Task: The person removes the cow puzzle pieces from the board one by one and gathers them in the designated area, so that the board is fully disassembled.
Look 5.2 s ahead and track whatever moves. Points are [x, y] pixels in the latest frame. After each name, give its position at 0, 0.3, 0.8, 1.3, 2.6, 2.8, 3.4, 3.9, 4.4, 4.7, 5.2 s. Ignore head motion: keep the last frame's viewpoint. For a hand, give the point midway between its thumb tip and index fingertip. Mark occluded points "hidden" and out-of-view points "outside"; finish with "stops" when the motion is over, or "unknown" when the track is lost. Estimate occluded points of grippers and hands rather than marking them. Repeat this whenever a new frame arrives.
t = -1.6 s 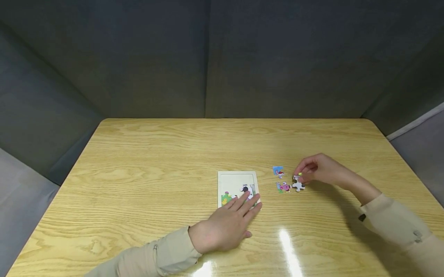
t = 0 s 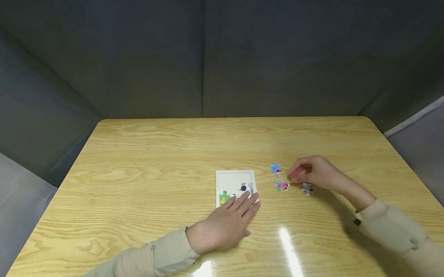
black-spotted cow rump puzzle piece: [246, 188] [246, 188] [246, 188] [246, 188] [247, 187] [247, 186] [266, 183] [293, 180] [318, 183] [332, 186] [333, 188]
right hand: [295, 177] [278, 176] [257, 177] [254, 180] [252, 185] [253, 183] [271, 178] [297, 175] [320, 176] [332, 181] [334, 183]

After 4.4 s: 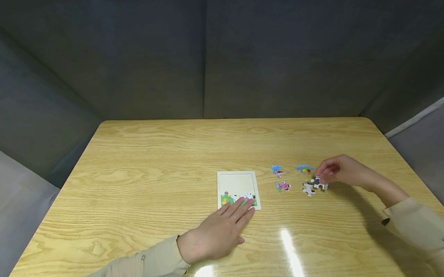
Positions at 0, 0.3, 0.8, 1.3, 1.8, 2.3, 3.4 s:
black-spotted cow rump puzzle piece: [319, 184] [333, 187] [334, 188] [335, 190] stops
right hand: [321, 177] [333, 182] [335, 184] [335, 185] [333, 181] [299, 179] [233, 189]

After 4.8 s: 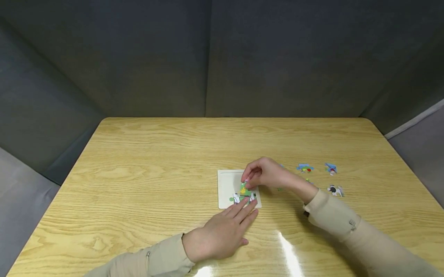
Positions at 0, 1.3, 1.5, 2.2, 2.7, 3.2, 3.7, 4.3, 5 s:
green and yellow corner puzzle piece: [246, 189] [289, 205] stops
right hand: [251, 184] [290, 199] [290, 199] [288, 194] [264, 188] [241, 189] [240, 191] [241, 193] [245, 192]

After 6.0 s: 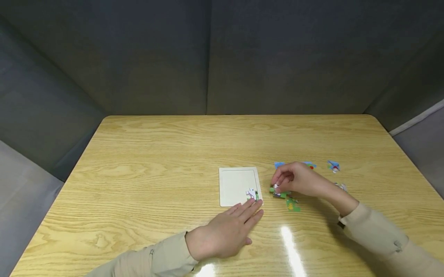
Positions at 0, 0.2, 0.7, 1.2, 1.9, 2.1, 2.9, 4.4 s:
green puzzle piece with cow's front legs: [278, 192] [287, 192] [308, 199] [316, 206] stops
right hand: [279, 187] [288, 189] [308, 194] [315, 202] [315, 203] [315, 202] [269, 190] [254, 186]

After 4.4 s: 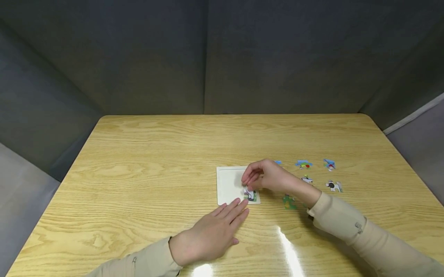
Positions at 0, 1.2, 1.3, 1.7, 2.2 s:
corner puzzle piece with cow's hind legs: [250, 194] [266, 190] [275, 189] [304, 192] hidden
right hand: [252, 185] [267, 184] [274, 184] [303, 185] unknown

